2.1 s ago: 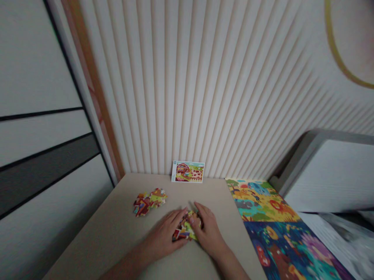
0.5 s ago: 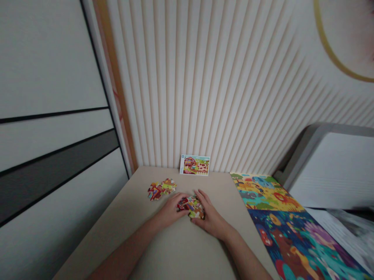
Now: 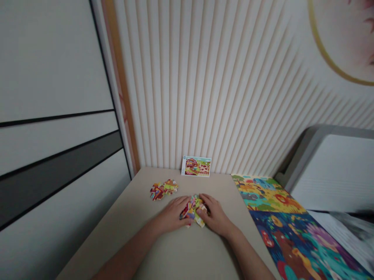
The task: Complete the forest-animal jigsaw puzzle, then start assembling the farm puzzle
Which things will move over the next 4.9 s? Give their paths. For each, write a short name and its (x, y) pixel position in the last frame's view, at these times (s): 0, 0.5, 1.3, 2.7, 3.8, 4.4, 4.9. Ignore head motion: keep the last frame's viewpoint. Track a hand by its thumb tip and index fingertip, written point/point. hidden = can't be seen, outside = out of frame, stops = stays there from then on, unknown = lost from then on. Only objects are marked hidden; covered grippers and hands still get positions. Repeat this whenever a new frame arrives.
pile of farm puzzle pieces: (193, 210) (188, 224) (190, 221) (193, 229) (199, 226) stops
red and purple puzzle piece: hidden (177, 228) (177, 228) (177, 228) (176, 229) (172, 205) (178, 198)
left hand: (191, 223)/(193, 198) (176, 194)/(180, 186) (187, 217)/(185, 211) (190, 207)/(192, 206) (171, 240)/(176, 223) (170, 212)/(171, 204) (180, 201)/(180, 197)
right hand: (199, 212)/(199, 196) (193, 223)/(191, 203) (197, 224)/(194, 202) (194, 210)/(192, 200) (208, 196)/(208, 196) stops

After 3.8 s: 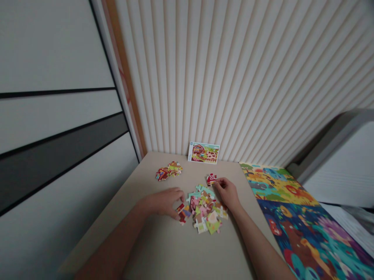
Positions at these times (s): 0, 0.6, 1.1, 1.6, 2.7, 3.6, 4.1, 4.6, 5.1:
pile of farm puzzle pieces: (205, 210) (205, 210) (205, 210) (203, 214) (214, 229) stops
red and purple puzzle piece: (183, 212) (179, 190) (185, 183) (186, 182) (190, 195) (191, 200) (192, 203) (186, 202) (186, 202)
plain mint sky puzzle piece: hidden hidden hidden hidden (206, 198) (206, 198) (203, 201) (202, 202) (195, 183)
mint puzzle piece with cloud: hidden hidden hidden hidden hidden (213, 189) (220, 183) (218, 179) (207, 183)
left hand: (178, 221)/(183, 206) (177, 195)/(178, 188) (186, 185)/(186, 182) (186, 186)/(188, 181) (192, 201)/(191, 195) (196, 204)/(207, 199) (200, 210)/(205, 196) (199, 210)/(207, 196) (195, 191)/(196, 176)
right hand: (216, 182)/(215, 183) (216, 183)/(215, 183) (215, 183)/(215, 183) (200, 202)/(196, 188) (210, 200)/(211, 194) (217, 188)/(218, 189) (223, 183)/(223, 177) (223, 181)/(226, 180) (213, 185)/(213, 184)

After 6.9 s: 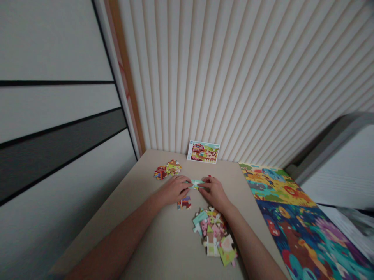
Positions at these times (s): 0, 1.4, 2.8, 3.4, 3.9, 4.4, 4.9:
mint puzzle piece with cloud: (198, 185) (207, 198) stops
cream and green puzzle piece: hidden hidden (194, 181) (190, 181) (188, 178) (175, 187) (163, 220)
mint and red roof puzzle piece: hidden hidden (204, 188) (202, 181) (199, 176) (190, 185) (177, 219)
mint puzzle piece with red edge: hidden (222, 203) (212, 186) (217, 181) (221, 178) (234, 192) (239, 225)
left hand: (189, 190)/(194, 187) (204, 238)/(207, 216) (197, 185)/(197, 182) (197, 185)/(196, 182) (194, 182)/(193, 176) (183, 191)/(181, 185) (172, 225)/(171, 217)
right hand: (200, 190)/(197, 185) (225, 216)/(222, 202) (212, 192)/(213, 181) (219, 183)/(220, 178) (226, 179)/(227, 175) (238, 194)/(239, 183) (243, 228)/(240, 211)

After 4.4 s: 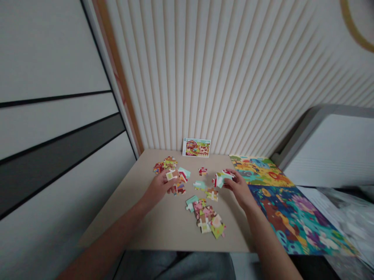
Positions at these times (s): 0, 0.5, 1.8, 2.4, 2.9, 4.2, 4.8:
pile of farm puzzle pieces: (206, 215) (206, 215) (202, 209) (200, 207) (206, 207) stops
cream and green puzzle piece: (171, 176) (163, 202) (156, 204) stops
mint and red roof puzzle piece: (183, 174) (175, 202) (169, 203) (174, 203) (179, 204) (172, 206) (172, 206)
mint puzzle piece with red edge: (223, 179) (227, 205) stops
bunch of green and brown puzzle pieces: (212, 226) (212, 226) (235, 200) hidden hidden (223, 211) (223, 211)
left hand: (178, 179)/(177, 175) (170, 207)/(169, 202) (194, 215)/(197, 202) (190, 209)/(192, 195) (180, 200)/(182, 191) (179, 178)/(186, 175) (175, 180)/(185, 175)
right hand: (225, 179)/(226, 171) (229, 205)/(227, 193) (233, 201)/(235, 194) (209, 196)/(208, 182) (202, 190)/(199, 181) (219, 171)/(219, 167) (207, 186)/(208, 180)

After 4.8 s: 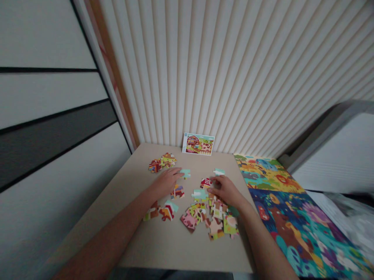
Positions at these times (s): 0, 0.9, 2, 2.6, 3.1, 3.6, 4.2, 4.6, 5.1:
plain mint sky puzzle piece: (186, 173) (186, 173) (186, 173) (186, 173) (186, 173) (186, 173) (187, 177) (188, 181) (187, 181)
mint puzzle piece with red edge: (231, 212) (231, 212) hidden hidden (233, 205) (240, 206) (241, 200) (240, 203) (245, 203)
bunch of green and brown puzzle pieces: (225, 218) (225, 218) (225, 218) (225, 218) (225, 218) (225, 218) (225, 218) (225, 218) (221, 208)
left hand: (173, 180)/(185, 175) (171, 176)/(180, 176) (172, 218)/(179, 202) (194, 220)/(200, 206) (186, 228)/(195, 216) (189, 213)/(191, 208) (183, 186)/(188, 184) (189, 196)/(194, 190) (193, 216)/(200, 214)
right hand: (209, 190)/(210, 181) (210, 190)/(211, 183) (210, 189)/(211, 182) (227, 207)/(225, 195) (235, 209)/(234, 202) (243, 211)/(242, 201) (241, 207)/(240, 194) (242, 211)/(237, 198) (226, 219)/(222, 202)

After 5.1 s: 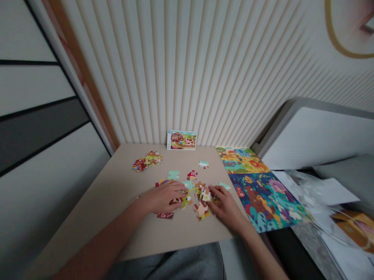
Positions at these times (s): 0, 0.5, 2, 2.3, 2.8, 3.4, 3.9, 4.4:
mint puzzle piece with red edge: (225, 186) hidden (186, 167) (175, 162) stops
bunch of green and brown puzzle pieces: (206, 194) (224, 186) hidden (222, 188) stops
left hand: (182, 205)/(188, 202) (182, 204)/(189, 202) (175, 180)/(179, 177) (169, 173)/(174, 168) (172, 174)/(176, 168) (168, 171)/(173, 166) (164, 208)/(165, 191) (139, 215)/(143, 200)
right hand: (210, 202)/(207, 188) (225, 184)/(224, 176) (189, 172)/(185, 164) (180, 167)/(175, 158) (207, 167)/(203, 165) (208, 180)/(203, 175) (199, 209)/(195, 198) (186, 211)/(182, 202)

